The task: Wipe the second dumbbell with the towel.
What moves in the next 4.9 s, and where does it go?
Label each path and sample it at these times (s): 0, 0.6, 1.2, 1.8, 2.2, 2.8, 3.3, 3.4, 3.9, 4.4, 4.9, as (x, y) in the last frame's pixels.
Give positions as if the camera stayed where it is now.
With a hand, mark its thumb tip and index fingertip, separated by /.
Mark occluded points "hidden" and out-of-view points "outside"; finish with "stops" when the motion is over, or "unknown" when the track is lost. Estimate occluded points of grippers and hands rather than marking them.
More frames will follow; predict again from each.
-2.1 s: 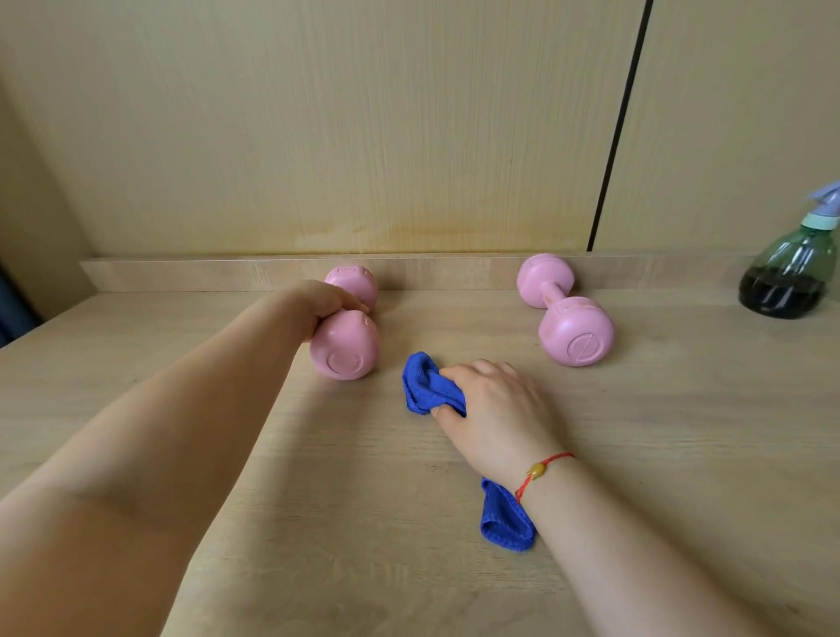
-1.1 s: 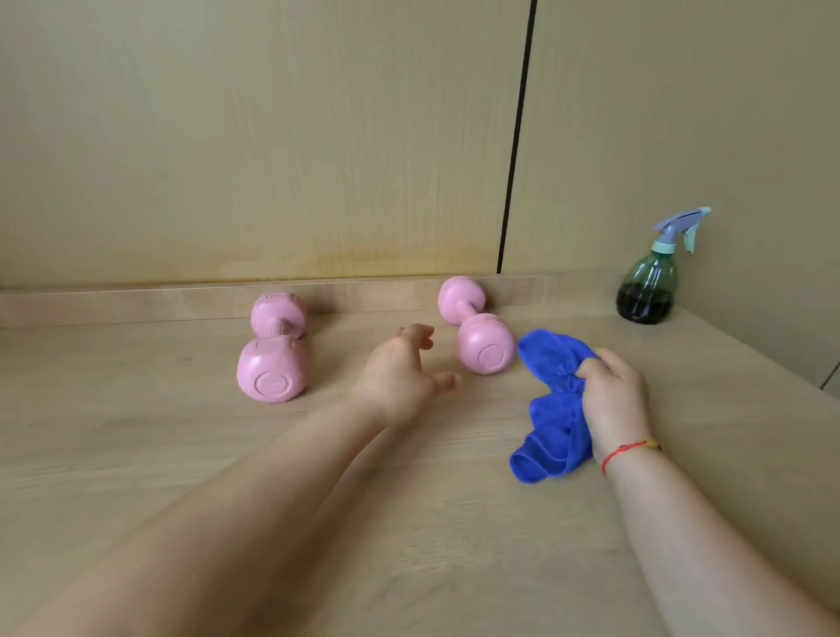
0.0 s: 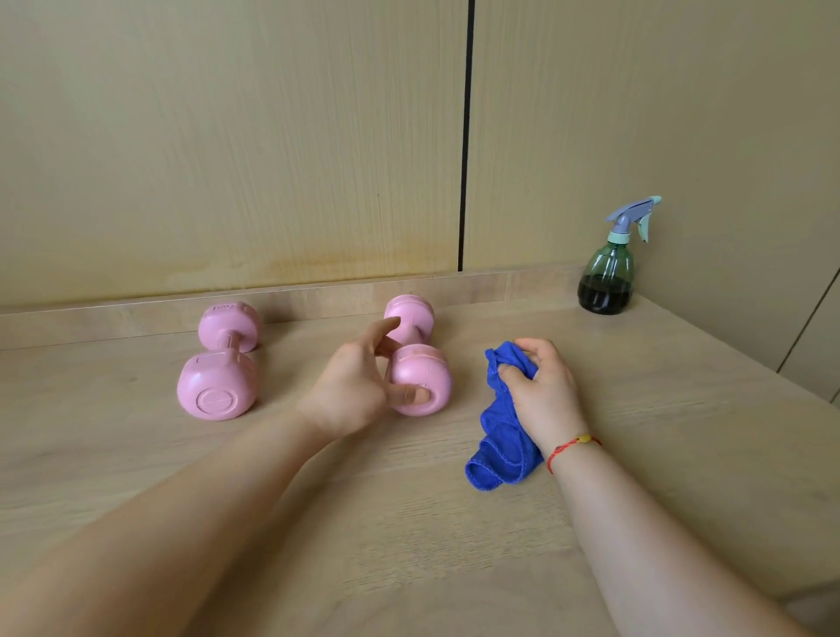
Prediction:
pink dumbbell: (413, 352) (324, 418) (300, 423) (308, 422) (306, 424) (305, 423) (303, 423) (305, 422) stops
blue towel: (505, 420) (478, 443) (388, 428) (393, 454) (380, 487) (376, 486) (371, 487) (372, 488) stops
left hand: (427, 397)/(399, 319) (327, 493)/(308, 384) (296, 500)/(290, 390) (306, 500)/(301, 393) (306, 505)/(300, 390) (298, 503)/(300, 387) (300, 500)/(303, 386) (305, 502)/(304, 387) (310, 500)/(308, 386) stops
right hand: (506, 364)/(512, 342) (460, 377)/(457, 366) (372, 349)/(367, 373) (366, 394)/(368, 404) (348, 439)/(324, 422) (344, 438)/(337, 432) (332, 438)/(331, 428) (334, 430)/(337, 429) (342, 426)/(345, 429) (328, 435)/(332, 430) (334, 435)/(331, 431)

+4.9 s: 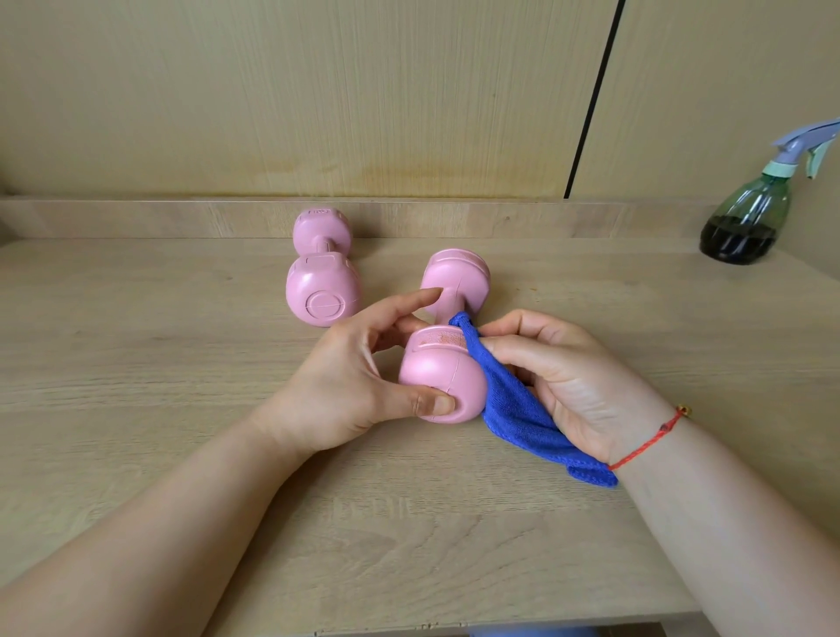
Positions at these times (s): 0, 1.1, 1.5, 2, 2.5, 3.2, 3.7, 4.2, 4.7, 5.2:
blue towel: (521, 412) (521, 409) (523, 408) (523, 413) (522, 407) (524, 408) (527, 408) (530, 410) (541, 413) (537, 413)
left hand: (449, 410)/(445, 296) (452, 411)/(447, 298) (453, 411)/(449, 298) (449, 411)/(444, 299) (451, 406)/(445, 298) (464, 403)/(452, 291) (464, 413)/(446, 289) (464, 414)/(436, 265) (457, 417)/(393, 243) (465, 423)/(414, 267)
right hand: (471, 350)/(470, 345) (471, 339)/(477, 342) (468, 341)/(473, 341) (477, 346)/(468, 337) (464, 338)/(452, 325) (475, 316)/(478, 337) (480, 312)/(488, 340) (484, 318)/(486, 343) (485, 348)/(465, 334) (478, 342)/(472, 344)

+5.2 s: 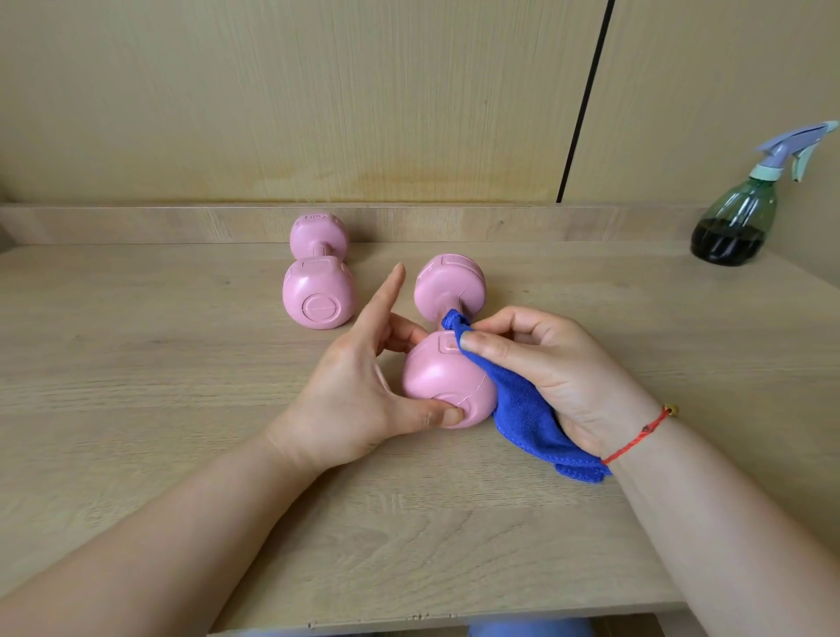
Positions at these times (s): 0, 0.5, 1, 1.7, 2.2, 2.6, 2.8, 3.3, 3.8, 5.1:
blue towel: (525, 411) (534, 413) (534, 411) (535, 416) (537, 420) (546, 423) (542, 419) (534, 413) (520, 421) (506, 421)
left hand: (457, 421)/(407, 270) (461, 416)/(417, 271) (467, 420)/(424, 282) (464, 417)/(437, 276) (462, 423)/(435, 283) (470, 429)/(444, 284) (467, 427)/(441, 286) (462, 423)/(435, 279) stops
right hand: (468, 342)/(463, 344) (486, 347)/(477, 340) (439, 334)/(465, 339) (454, 340)/(454, 323) (438, 354)/(462, 346) (500, 367)/(475, 345) (452, 353)/(469, 351) (442, 317)/(489, 338) (462, 344)/(454, 332) (443, 325)/(425, 322)

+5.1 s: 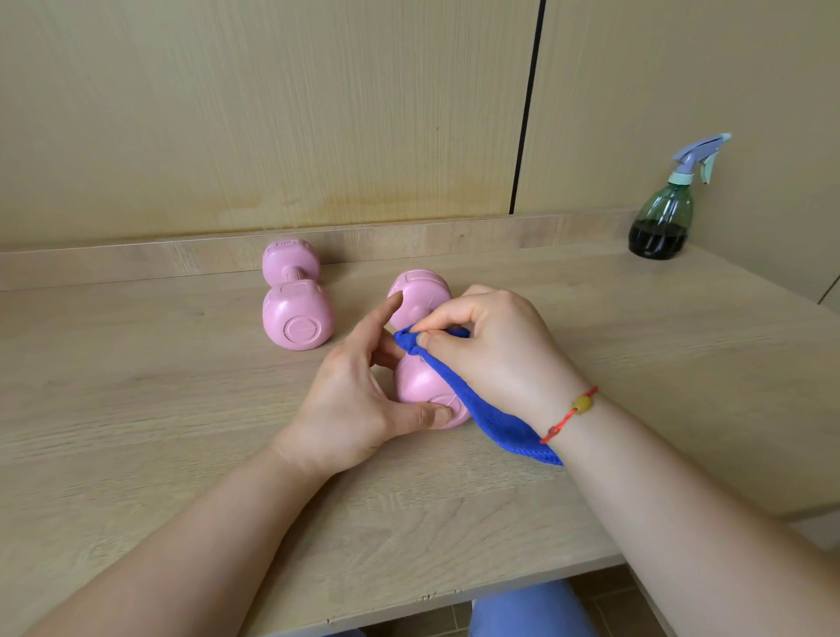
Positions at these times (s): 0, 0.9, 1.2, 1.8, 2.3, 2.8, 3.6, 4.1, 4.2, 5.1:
blue towel: (486, 412) (485, 413) (500, 411) (485, 410) (503, 419) (490, 411) (499, 419) (504, 386) (493, 389) (492, 409)
left hand: (450, 420)/(409, 292) (443, 424)/(406, 297) (441, 421)/(404, 301) (428, 427)/(391, 305) (429, 424)/(397, 311) (431, 424)/(400, 310) (434, 411)/(373, 280) (440, 427)/(381, 290) (435, 433)/(382, 296) (434, 419)/(378, 286)
right hand: (421, 333)/(405, 332) (400, 348)/(397, 347) (449, 347)/(452, 348) (432, 352)/(429, 344) (467, 366)/(468, 361) (461, 340)/(448, 347) (475, 359)/(465, 360) (488, 309)/(484, 300) (463, 319)/(449, 306) (421, 353)/(430, 341)

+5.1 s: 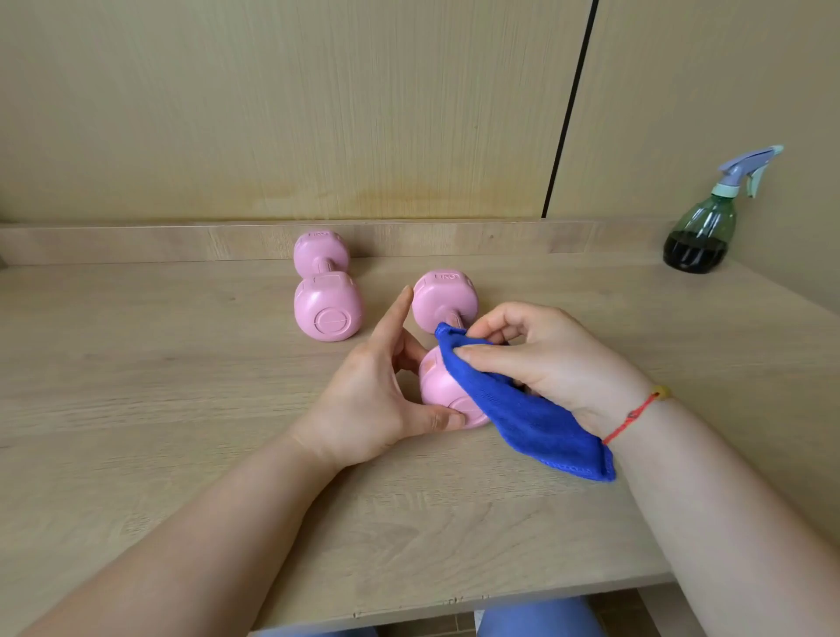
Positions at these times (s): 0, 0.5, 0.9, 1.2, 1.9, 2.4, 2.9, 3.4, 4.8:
blue towel: (525, 415) (530, 419) (519, 420) (536, 426) (538, 424) (536, 422) (538, 420) (514, 426) (544, 416)
left hand: (463, 420)/(414, 283) (464, 417)/(419, 283) (466, 419)/(422, 284) (467, 423)/(413, 285) (468, 421)/(421, 286) (464, 424)/(419, 289) (470, 422)/(431, 294) (467, 424)/(425, 291) (470, 419)/(430, 284)
right hand: (456, 354)/(464, 342) (465, 347)/(467, 346) (460, 324)/(475, 348) (484, 362)/(471, 342) (495, 356)/(479, 344) (440, 343)/(480, 352) (492, 348)/(486, 346) (472, 354)/(463, 350) (514, 331)/(503, 335)

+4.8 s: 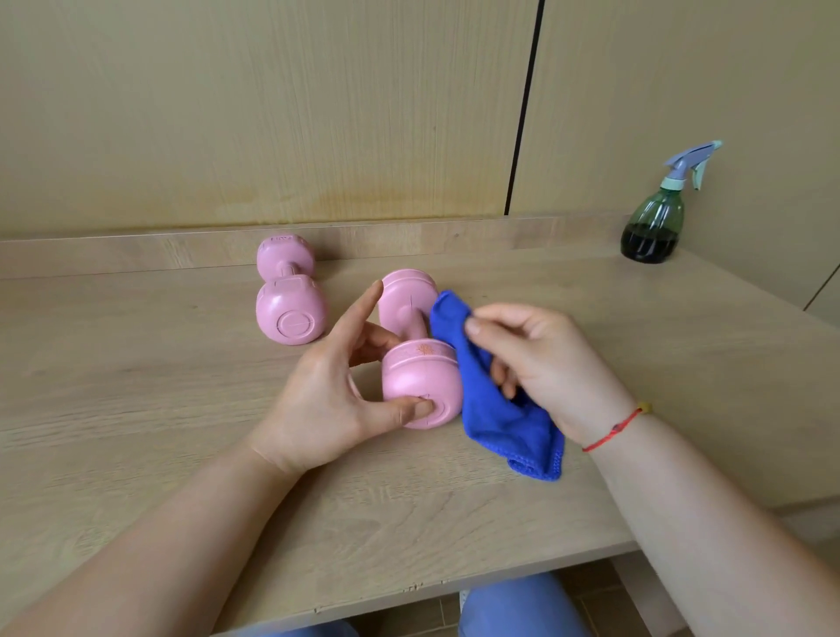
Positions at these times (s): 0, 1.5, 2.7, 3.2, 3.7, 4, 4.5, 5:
blue towel: (500, 405) (502, 422) (501, 420) (501, 418) (499, 416) (502, 413) (496, 412) (492, 409)
left hand: (429, 412)/(386, 283) (434, 422)/(402, 298) (439, 416)/(402, 295) (437, 415)/(404, 296) (433, 420)/(404, 300) (443, 417)/(411, 295) (430, 405)/(396, 289) (423, 406)/(395, 290)
right hand: (470, 325)/(458, 329) (452, 368)/(440, 353) (458, 363)/(442, 349) (462, 356)/(440, 348) (427, 338)/(439, 348) (449, 350)/(444, 348) (421, 335)/(432, 347) (399, 335)/(431, 344)

